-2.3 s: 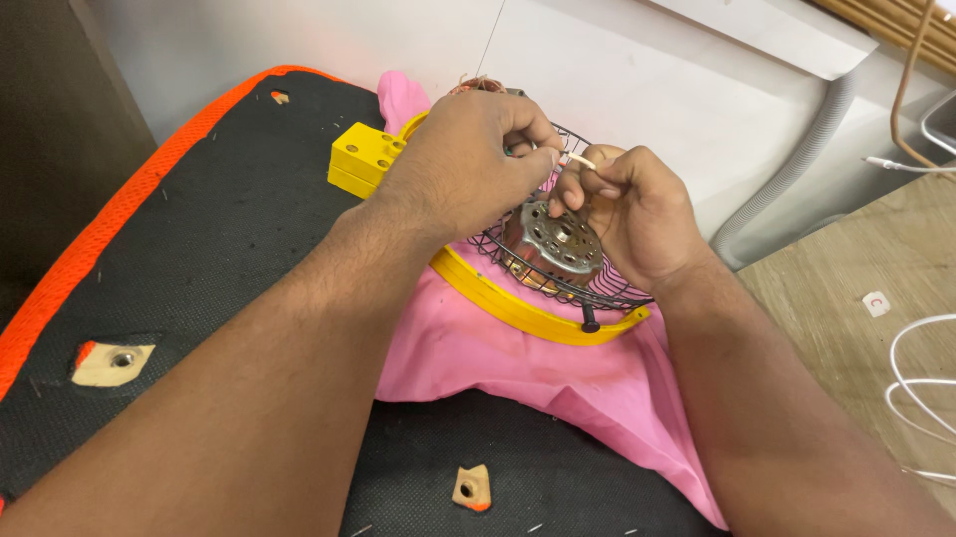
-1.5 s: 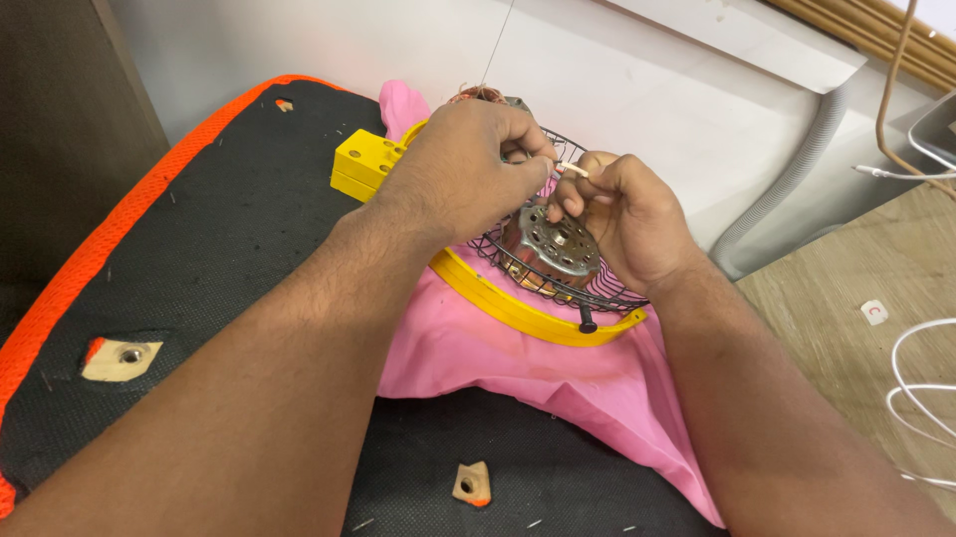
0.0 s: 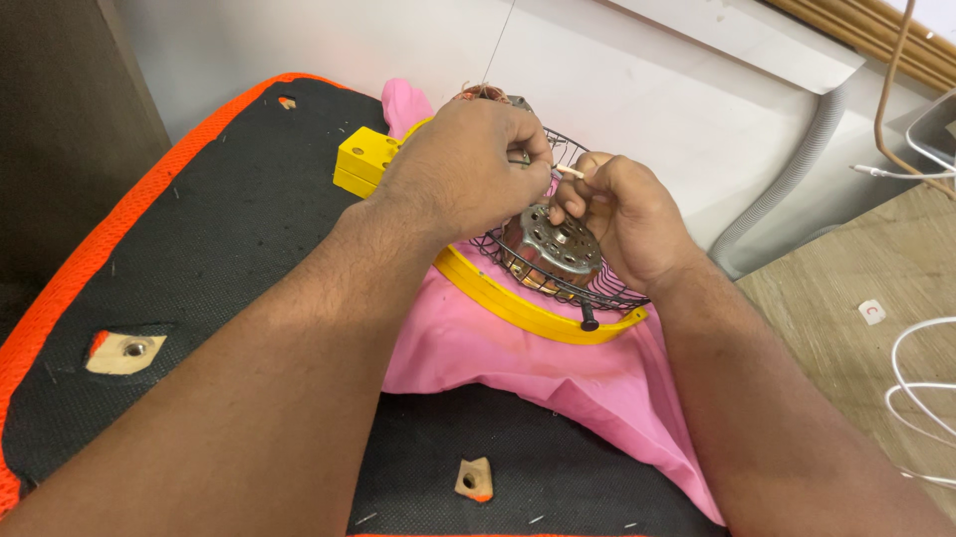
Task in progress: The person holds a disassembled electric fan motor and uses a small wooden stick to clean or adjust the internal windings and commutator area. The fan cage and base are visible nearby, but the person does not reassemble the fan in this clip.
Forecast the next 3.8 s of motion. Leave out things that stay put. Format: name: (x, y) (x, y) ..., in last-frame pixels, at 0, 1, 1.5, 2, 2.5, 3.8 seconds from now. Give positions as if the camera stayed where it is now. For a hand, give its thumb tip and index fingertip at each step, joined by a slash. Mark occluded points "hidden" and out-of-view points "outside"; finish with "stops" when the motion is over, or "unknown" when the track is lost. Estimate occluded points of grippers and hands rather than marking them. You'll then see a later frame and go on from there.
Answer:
small thin cream-coloured stick: (569, 172) (577, 175) (575, 177) (562, 157) (578, 153) (557, 157)
right hand: (594, 173)/(595, 194) (602, 173)/(616, 203) (598, 173)/(613, 200) (571, 165)/(560, 172) (573, 157)/(573, 154) (567, 160)/(561, 165)

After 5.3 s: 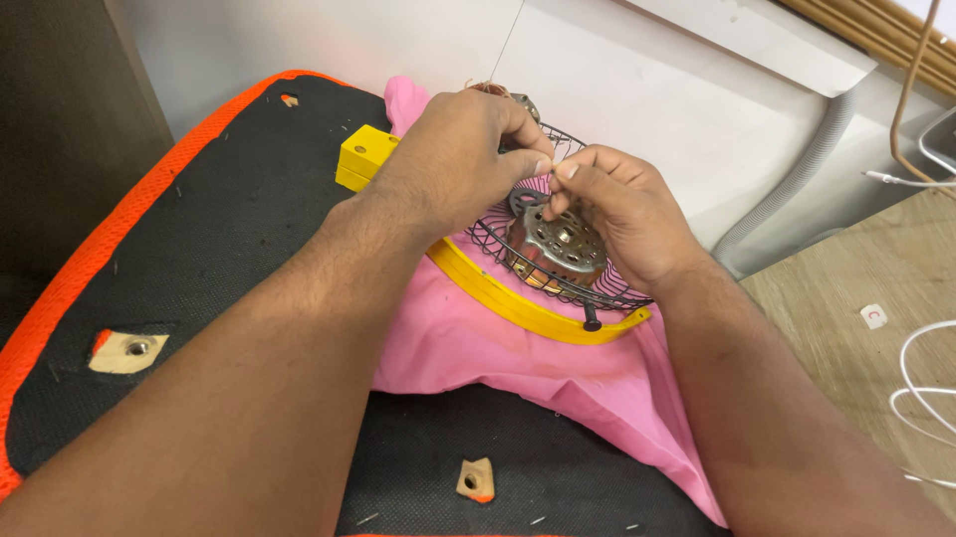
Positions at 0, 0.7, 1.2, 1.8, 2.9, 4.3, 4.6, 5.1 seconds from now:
left hand: (543, 159)/(541, 153) (529, 162)/(531, 154) (533, 177)/(536, 154) (536, 168)/(526, 167) (533, 190)/(529, 180) (530, 174)/(529, 154) (539, 172)/(524, 163) (528, 181)/(522, 162)
right hand: (569, 164)/(560, 181) (572, 163)/(554, 189) (571, 165)/(552, 189) (569, 173)/(556, 196) (553, 182)/(546, 211) (562, 175)/(551, 156) (573, 162)/(563, 153) (570, 160)/(558, 166)

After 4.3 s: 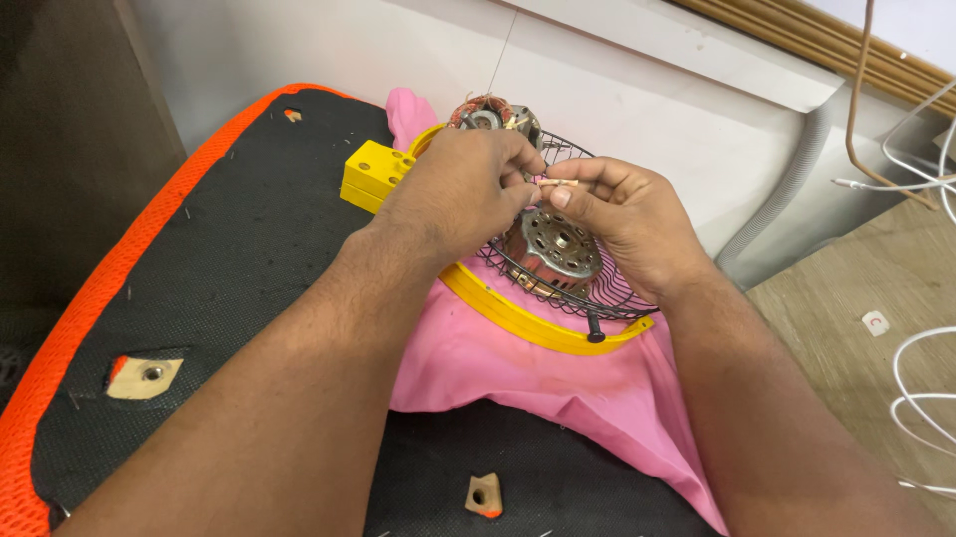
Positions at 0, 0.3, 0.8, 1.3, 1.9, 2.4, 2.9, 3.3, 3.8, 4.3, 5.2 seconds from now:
small thin cream-coloured stick: (557, 182) (556, 177) (542, 184) (534, 191) (535, 187) (535, 188) (541, 186) (537, 189) stops
left hand: (530, 193)/(529, 173) (539, 191)/(525, 182) (529, 200)/(522, 181) (525, 202)/(527, 184) (522, 204)/(529, 178) (512, 200)/(528, 166) (524, 205)/(533, 162) (493, 219)/(506, 214) (505, 200)/(502, 208) (501, 199)/(495, 201) (514, 176)/(508, 179)
right hand: (562, 192)/(551, 174) (572, 180)/(562, 170) (570, 177)/(557, 182) (553, 190)/(547, 190) (554, 183)/(543, 187) (559, 179)/(545, 179) (564, 181)/(556, 180) (562, 181)/(555, 181) (557, 182)/(548, 181) (558, 184)/(550, 196) (547, 193)/(537, 191)

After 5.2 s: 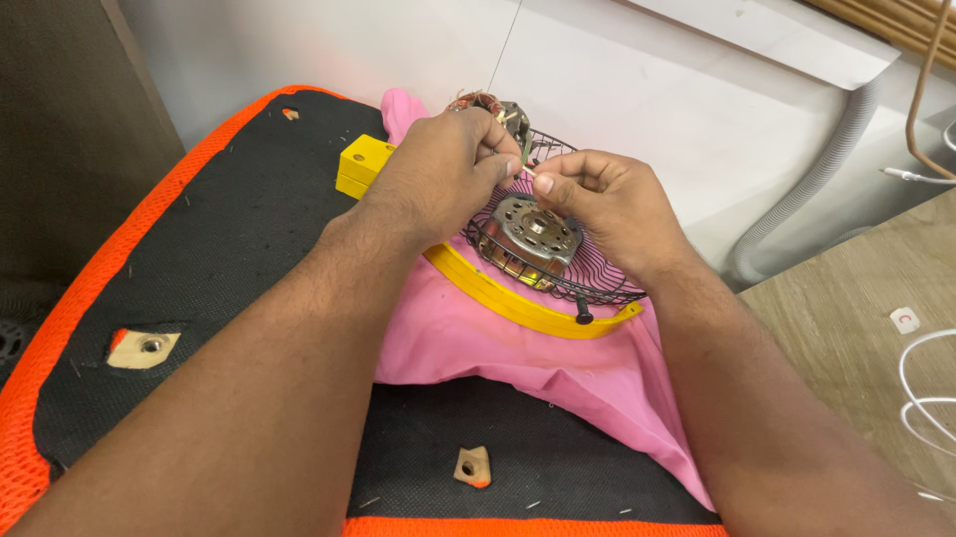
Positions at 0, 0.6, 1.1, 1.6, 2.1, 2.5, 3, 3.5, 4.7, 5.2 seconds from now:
right hand: (544, 179)/(536, 178) (547, 164)/(532, 201) (544, 171)/(531, 189) (548, 161)/(531, 212) (538, 177)/(539, 170) (543, 171)/(533, 208) (540, 180)/(539, 168) (544, 176)/(539, 170) (560, 159)/(544, 168) (548, 166)/(537, 172)

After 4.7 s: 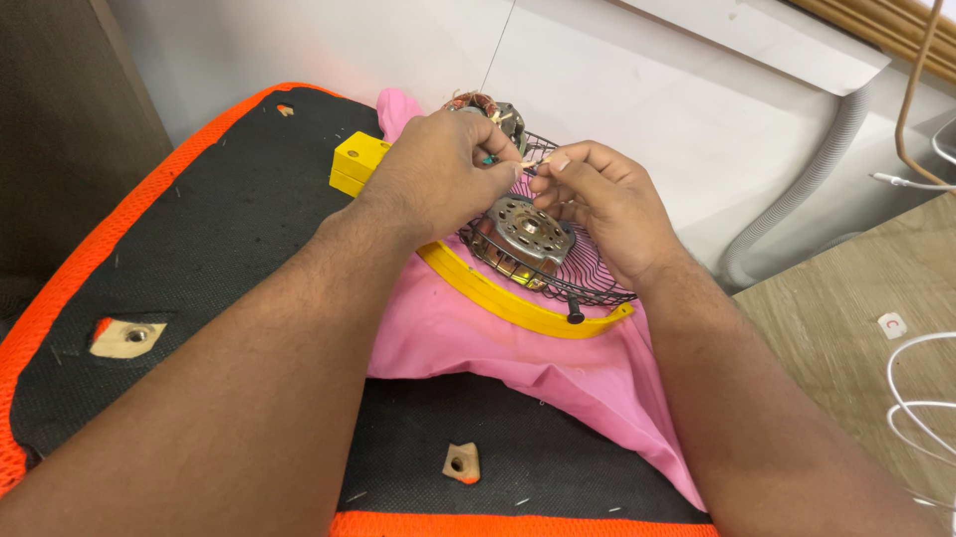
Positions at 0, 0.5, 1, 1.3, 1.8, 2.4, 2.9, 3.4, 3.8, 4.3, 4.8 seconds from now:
small thin cream-coloured stick: (529, 164) (534, 164) (532, 165) (535, 168) (522, 164) (521, 159) hidden hidden hidden (554, 167) (549, 160)
left hand: (510, 173)/(505, 171) (516, 168)/(509, 172) (513, 175)/(505, 179) (513, 174)/(506, 176) (532, 177)/(523, 162) (519, 173)/(520, 159) (524, 156)/(516, 156) (538, 165)/(541, 153) (546, 177)/(539, 169) (534, 190)/(521, 192) (549, 173)/(535, 159)
right hand: (562, 159)/(546, 168) (550, 166)/(539, 172) (540, 171)/(540, 161) (551, 162)/(546, 164) (554, 160)/(548, 167) (557, 163)/(548, 169) (552, 165)/(539, 162) (560, 158)/(542, 169) (568, 162)/(555, 171) (575, 159)/(567, 166) (566, 151)/(555, 165)

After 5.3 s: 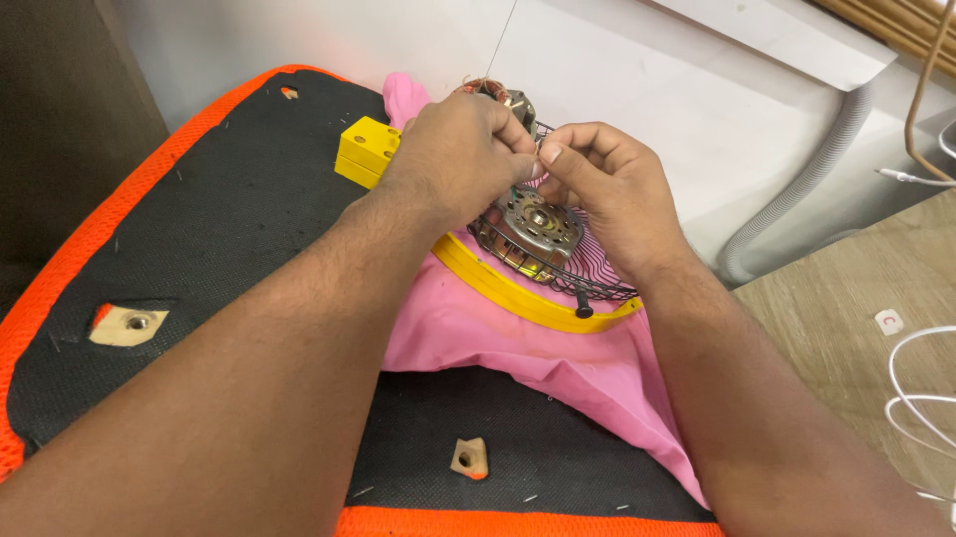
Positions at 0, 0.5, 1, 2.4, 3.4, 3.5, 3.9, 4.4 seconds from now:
left hand: (533, 168)/(520, 167) (524, 159)/(524, 157) (525, 144)/(520, 152) (522, 159)/(500, 170) (522, 159)/(523, 154) (520, 162)/(517, 162) (529, 141)/(509, 157) (519, 122)/(518, 144)
right hand: (552, 149)/(547, 155) (555, 155)/(541, 168) (540, 151)/(536, 158) (515, 186)/(514, 196) (536, 162)/(530, 174) (540, 157)/(533, 171) (529, 160)/(527, 153) (519, 168)/(527, 141)

